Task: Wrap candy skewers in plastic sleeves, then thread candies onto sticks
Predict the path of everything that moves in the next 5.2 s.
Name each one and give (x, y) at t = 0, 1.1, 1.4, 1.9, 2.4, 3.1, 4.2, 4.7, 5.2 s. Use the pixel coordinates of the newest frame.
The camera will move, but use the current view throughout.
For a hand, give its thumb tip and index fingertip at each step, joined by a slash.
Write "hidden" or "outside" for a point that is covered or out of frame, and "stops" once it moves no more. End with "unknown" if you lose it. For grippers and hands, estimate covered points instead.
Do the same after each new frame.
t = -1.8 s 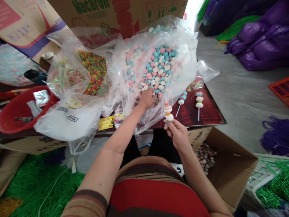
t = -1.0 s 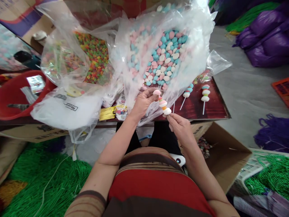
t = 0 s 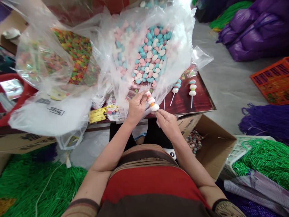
pink, white and orange candy skewer: (153, 104) (193, 90) stops
pink marshmallow: (148, 95) (193, 83) stops
white lollipop stick: (164, 104) (164, 104) (164, 104) (164, 104) (164, 104) hidden (184, 101) (181, 96) (176, 95)
left hand: (147, 94)/(149, 91) (131, 98)/(133, 96) (131, 98)/(136, 98) (132, 105)/(134, 104) (129, 109)/(131, 109) (128, 102)/(130, 101) (140, 82)/(141, 81) (139, 77)/(141, 78) (139, 75)/(140, 75)
right hand: (155, 111)/(152, 116) (189, 98)/(188, 99) (164, 96)/(160, 95) (140, 97)/(139, 99) (136, 96)/(133, 97) (168, 97)/(168, 95) (182, 90)/(182, 95) (178, 93)/(180, 96) (168, 94)/(166, 96)

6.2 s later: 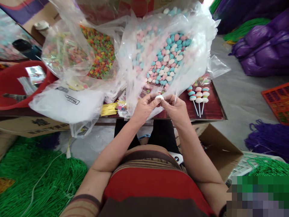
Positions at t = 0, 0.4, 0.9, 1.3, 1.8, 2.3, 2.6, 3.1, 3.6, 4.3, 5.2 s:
white lollipop stick: (176, 99) (172, 106) (164, 103) (157, 108) (160, 110) (160, 112) (163, 105) (181, 101) (178, 101) (164, 87) (160, 83)
blue and white marshmallow: (159, 98) (153, 98) (152, 97) (152, 96) (155, 98) (155, 100) (164, 107) (180, 103) (177, 104) (164, 87) (160, 84)
left hand: (162, 97)/(160, 96) (157, 96)/(152, 96) (156, 95)/(151, 94) (154, 95)/(150, 94) (159, 99)/(154, 97) (158, 100)/(154, 99) (165, 106)/(166, 106) (158, 90)/(160, 91) (155, 93)/(157, 93) (157, 96)/(157, 96) (154, 93)/(151, 92)
right hand: (158, 99)/(161, 101) (167, 102)/(162, 104) (162, 106)/(156, 109) (156, 113)/(149, 114) (159, 112)/(153, 118) (162, 116)/(157, 120) (163, 111)/(162, 120) (180, 105)/(174, 111) (177, 106)/(172, 111) (157, 95)/(157, 97) (152, 91)/(153, 95)

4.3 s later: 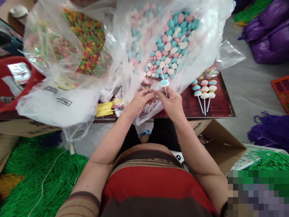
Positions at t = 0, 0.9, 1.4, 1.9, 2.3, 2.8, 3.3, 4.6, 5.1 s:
white lollipop stick: (164, 83) (160, 78) (167, 78) (170, 88) (172, 88) (159, 90) (167, 94) (173, 91) (169, 94)
blue and white marshmallow: (164, 83) (160, 80) (167, 79) (170, 89) (173, 90) (160, 91) (168, 95) (173, 93) (169, 94)
small candy scrap: hidden hidden hidden hidden hidden (145, 81) (146, 84) (218, 44) hidden
left hand: (156, 94)/(156, 93) (153, 90)/(150, 89) (150, 87)/(150, 87) (146, 87)/(147, 90) (145, 87)/(148, 89) (145, 82)/(143, 82) (148, 83)/(145, 85) (220, 41)/(223, 39) (237, 45)/(238, 46)
right hand: (157, 92)/(157, 94) (150, 88)/(153, 92) (158, 85)/(158, 91) (163, 92)/(160, 96) (167, 95)/(163, 94) (158, 98)/(156, 96) (166, 102)/(165, 106) (170, 99)/(169, 105) (168, 99)/(165, 103)

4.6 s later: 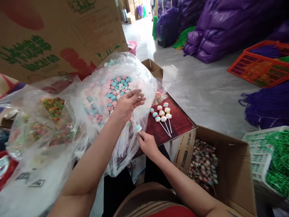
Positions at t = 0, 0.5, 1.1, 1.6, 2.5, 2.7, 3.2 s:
clear plastic bag of marshmallows: (115, 102) (115, 102) (115, 102) (115, 102) (121, 102) (118, 103) (115, 105)
left hand: (140, 93)/(140, 91) (163, 80)/(166, 80) (153, 77)/(156, 79) (122, 138)/(126, 136) (104, 134)/(109, 128) (105, 140)/(108, 133) (78, 122)/(76, 117)
right hand: (138, 135)/(140, 141) (137, 136)/(136, 141) (138, 135)/(140, 141) (140, 134)/(139, 135) (139, 135)/(140, 137) (139, 137)/(141, 138) (137, 138)/(143, 137)

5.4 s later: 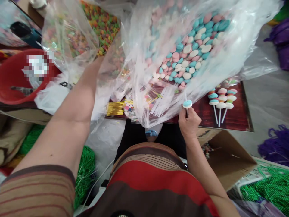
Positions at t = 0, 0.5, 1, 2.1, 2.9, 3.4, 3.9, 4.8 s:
white lollipop stick: (187, 103) (184, 104) (184, 103) (189, 98) (189, 92) (186, 91) (186, 91) (188, 99)
blue and white marshmallow: (187, 104) (185, 105) (184, 104) (189, 100) (188, 94) (186, 93) (186, 93) (189, 102)
handful of colorful gummies: hidden (95, 61) (89, 6) (163, 97) (159, 98) stops
right hand: (184, 108)/(183, 115) (182, 109)/(181, 114) (181, 108)/(180, 114) (187, 108)/(182, 106) (187, 99)/(179, 98) (185, 98)/(177, 99) (184, 99)/(177, 99) (187, 108)/(179, 106)

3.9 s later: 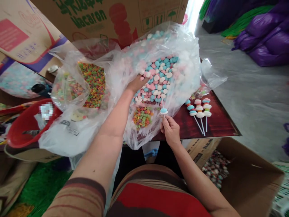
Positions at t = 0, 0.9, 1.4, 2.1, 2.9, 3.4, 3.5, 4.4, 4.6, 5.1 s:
white lollipop stick: (163, 110) (165, 117) (165, 125) (156, 131) (156, 132) (157, 131) (159, 130) (166, 107) (156, 110) (156, 114)
blue and white marshmallow: (164, 112) (166, 119) (166, 127) (158, 135) (157, 133) (158, 136) (160, 134) (166, 108) (156, 115) (157, 119)
green gummy: hidden hidden hidden (146, 118) (149, 122) (157, 133) (159, 130) (165, 104) (156, 111) (156, 115)
pink marshmallow: hidden hidden hidden hidden hidden hidden hidden (142, 117) (149, 121) (148, 123)
right hand: (162, 117)/(160, 117) (165, 126)/(161, 123) (165, 133)/(162, 131) (158, 142)/(155, 139) (159, 141)/(155, 138) (155, 138)/(157, 142) (157, 137)/(157, 140) (157, 112)/(158, 116) (150, 118)/(153, 123) (153, 124)/(152, 124)

